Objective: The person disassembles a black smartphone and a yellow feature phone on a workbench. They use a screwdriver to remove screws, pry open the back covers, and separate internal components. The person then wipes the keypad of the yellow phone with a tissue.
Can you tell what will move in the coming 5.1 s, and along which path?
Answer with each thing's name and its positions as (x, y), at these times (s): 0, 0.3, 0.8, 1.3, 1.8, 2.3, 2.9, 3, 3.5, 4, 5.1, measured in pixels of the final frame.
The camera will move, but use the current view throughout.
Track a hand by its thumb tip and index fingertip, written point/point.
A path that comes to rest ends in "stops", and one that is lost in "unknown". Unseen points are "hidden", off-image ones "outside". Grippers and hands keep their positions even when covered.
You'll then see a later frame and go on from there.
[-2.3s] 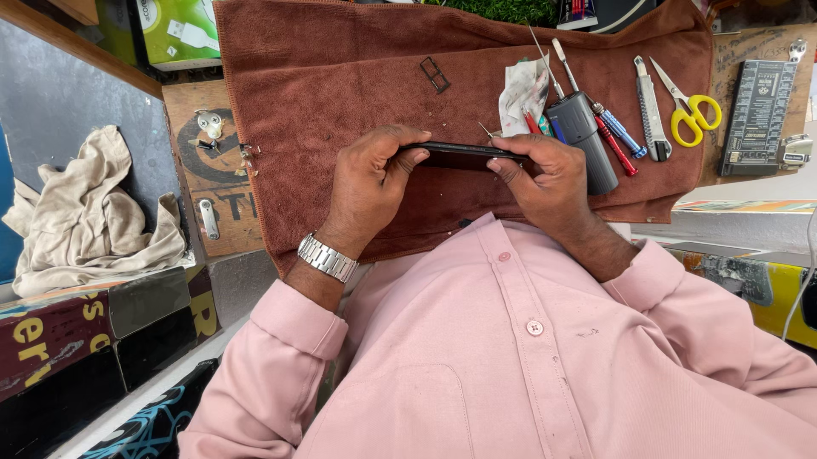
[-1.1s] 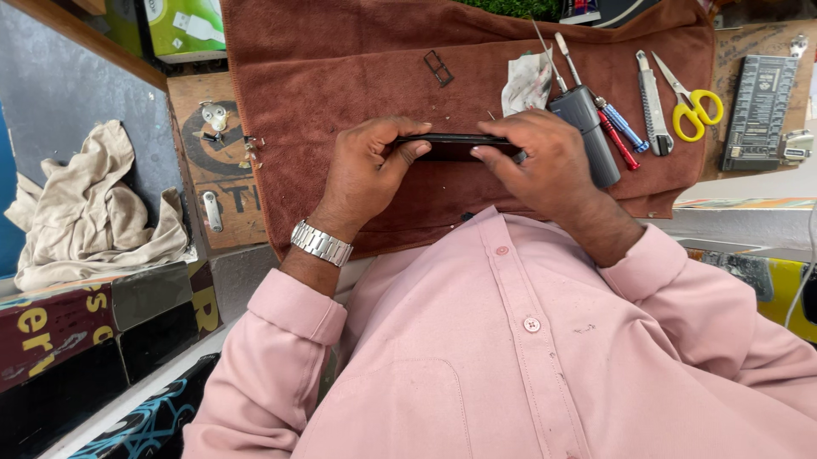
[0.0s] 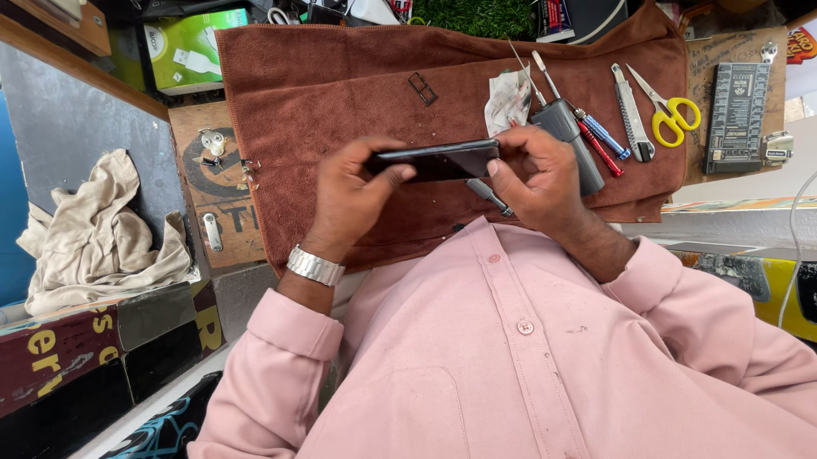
black smartphone: (434, 162) (360, 139) (406, 170) (416, 177) (416, 188) (412, 190) (415, 189) (415, 189) (416, 188) stops
black SIM tray: (423, 88) (423, 88) (423, 88) (423, 101) (460, 180) (447, 187) (447, 189) (446, 188) hidden hidden hidden
gray precision screwdriver: (488, 195) (479, 182) (493, 123) (500, 130) (507, 137) stops
left hand: (413, 171)/(404, 148) (316, 121)/(314, 114) (364, 127)/(355, 126) (388, 151)/(367, 140) (373, 153)/(370, 156) (374, 155)/(373, 150) (376, 154)/(375, 150) (376, 154)/(375, 150) (376, 154)/(375, 149) (377, 151)/(376, 147) (380, 139)/(373, 140)
right hand: (494, 163)/(492, 145) (473, 190)/(481, 173) (476, 125)/(482, 104) (431, 113)/(439, 111) (476, 179)/(467, 172) (459, 188)/(448, 179) (451, 205)/(451, 186) (453, 204)/(452, 181) (459, 204)/(451, 191) (486, 185)/(483, 187) (491, 164)/(500, 164)

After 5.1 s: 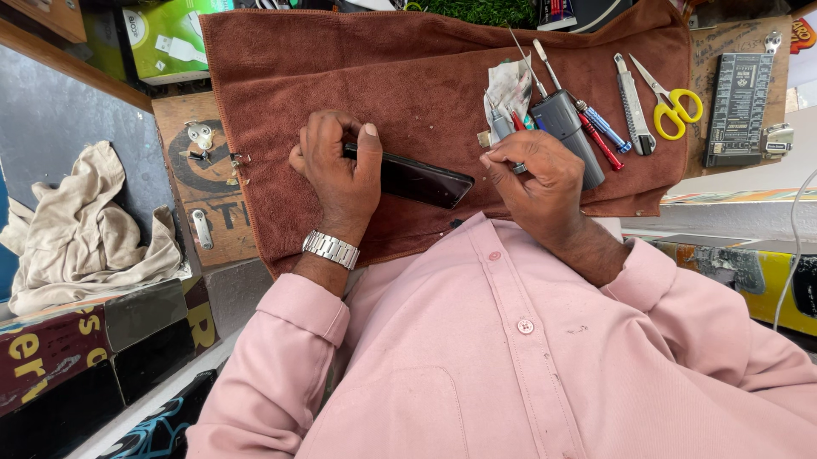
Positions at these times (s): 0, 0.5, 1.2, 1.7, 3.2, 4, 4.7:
black smartphone: (411, 177) (396, 153) (401, 154) (407, 163) outside outside hidden
left hand: (370, 131)/(362, 132) (443, 172)/(442, 147) (466, 179)/(458, 176) (437, 223)/(439, 136) (417, 145)/(406, 137) (429, 147)/(421, 144) (426, 148)/(420, 144)
right hand: (484, 158)/(494, 157) (482, 182)/(513, 174) (472, 179)/(487, 176) (491, 160)/(499, 170) outside (593, 5)/outside outside

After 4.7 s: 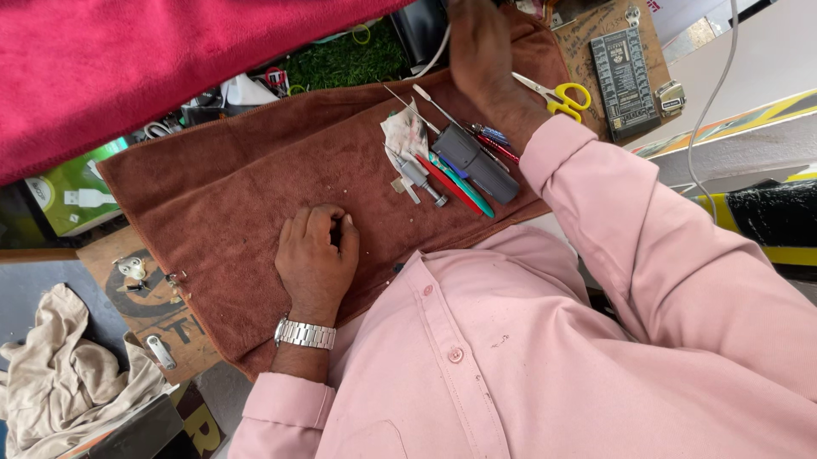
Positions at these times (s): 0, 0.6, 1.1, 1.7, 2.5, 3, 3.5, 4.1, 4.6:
yellow feature phone: hidden hidden hidden hidden (469, 39) (324, 211) (327, 210) (335, 206) (338, 200)
black phone back cover: hidden hidden hidden hidden hidden (328, 208) (331, 207) (340, 203) (343, 196)
left hand: (344, 218)/(337, 217) (345, 219)/(338, 219) (345, 218)/(336, 218) (345, 220)/(336, 220) (345, 220)/(336, 217) (326, 213)/(269, 177) (331, 213)/(279, 173) (355, 217)/(295, 160) (369, 223)/(304, 153)
right hand: (454, 18)/outside outside/(493, 4) (500, 1)/(515, 11) outside/(514, 2) (495, 46)/(488, 56) (369, 242)/(361, 221) (377, 237)/(339, 205) (383, 238)/(342, 200) (386, 240)/(336, 184)

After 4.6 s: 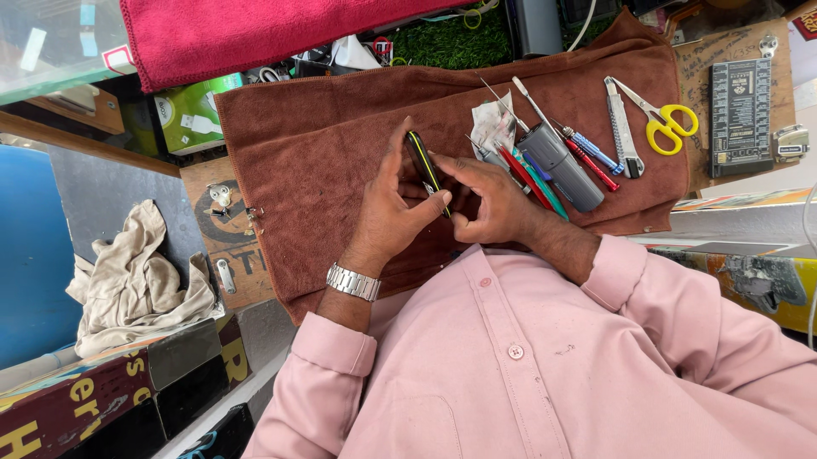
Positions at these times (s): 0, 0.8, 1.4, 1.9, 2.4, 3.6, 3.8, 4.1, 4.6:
yellow feature phone: (426, 168) (442, 180) (460, 187) (460, 185) (446, 176) (426, 185) (428, 186) stops
black phone back cover: (431, 166) hidden hidden hidden hidden hidden hidden hidden (441, 180)
left hand: (450, 197)/(406, 117) (455, 213)/(436, 127) (467, 209)/(464, 154) (470, 201)/(470, 162) (450, 189)/(447, 149) (431, 178)/(412, 141) (436, 183)/(418, 144) (440, 188)/(419, 144) (446, 207)/(421, 143)
right hand: (460, 218)/(429, 152) (464, 201)/(440, 150) (476, 184)/(443, 154) (476, 187)/(441, 161) (468, 189)/(439, 150) (448, 218)/(428, 150) (451, 219)/(427, 152) stops

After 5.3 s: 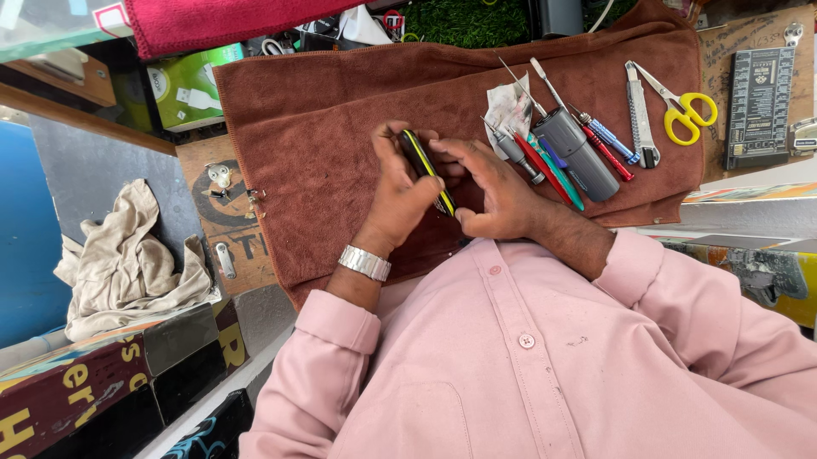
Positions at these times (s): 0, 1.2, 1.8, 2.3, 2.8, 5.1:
yellow feature phone: (428, 172) (417, 175) (364, 141) (375, 139) (369, 142) (373, 155)
black phone back cover: (433, 168) (424, 153) (449, 147) (432, 160) stops
left hand: (439, 183)/(409, 122) (423, 173)/(408, 118) (373, 150)/(345, 88) (394, 152)/(372, 106) (450, 215)/(402, 119) (384, 188)/(372, 146)
right hand: (460, 213)/(436, 141) (457, 201)/(443, 162) (462, 189)/(471, 163) unknown

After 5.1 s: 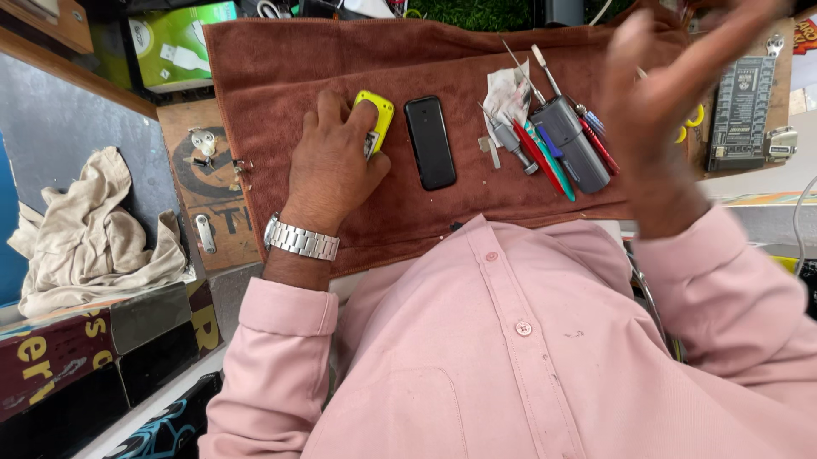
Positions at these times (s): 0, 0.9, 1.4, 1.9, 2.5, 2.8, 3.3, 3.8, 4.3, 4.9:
gray precision screwdriver: (509, 143) (506, 136) (506, 137) (508, 137) (527, 134) (557, 136) (517, 132) (497, 141) (493, 142) (485, 135)
yellow feature phone: (369, 124) (436, 176) (458, 194) (429, 145) (419, 151) (422, 151) (458, 165) stops
black phone back cover: (430, 143) (430, 143) (430, 143) (400, 88) (394, 97) stops
phone battery with white label: (369, 143) (423, 184) (450, 199) (416, 151) (356, 119) stops
left hand: (377, 160)/(368, 114) (422, 201)/(433, 166) (452, 216)/(447, 161) (431, 175)/(406, 137) (357, 120)/(327, 101) (425, 186)/(407, 135) (451, 196)/(444, 148) (462, 189)/(450, 144) stops
right hand: (643, 19)/outside (507, 153)/(525, 156) (507, 151)/(524, 150) (510, 150)/(527, 150) (534, 137)/(549, 135) (575, 135)/(584, 133) (522, 123)/(533, 117) (502, 137)/(513, 130) (497, 139)/(507, 133) (476, 143)/(488, 129)

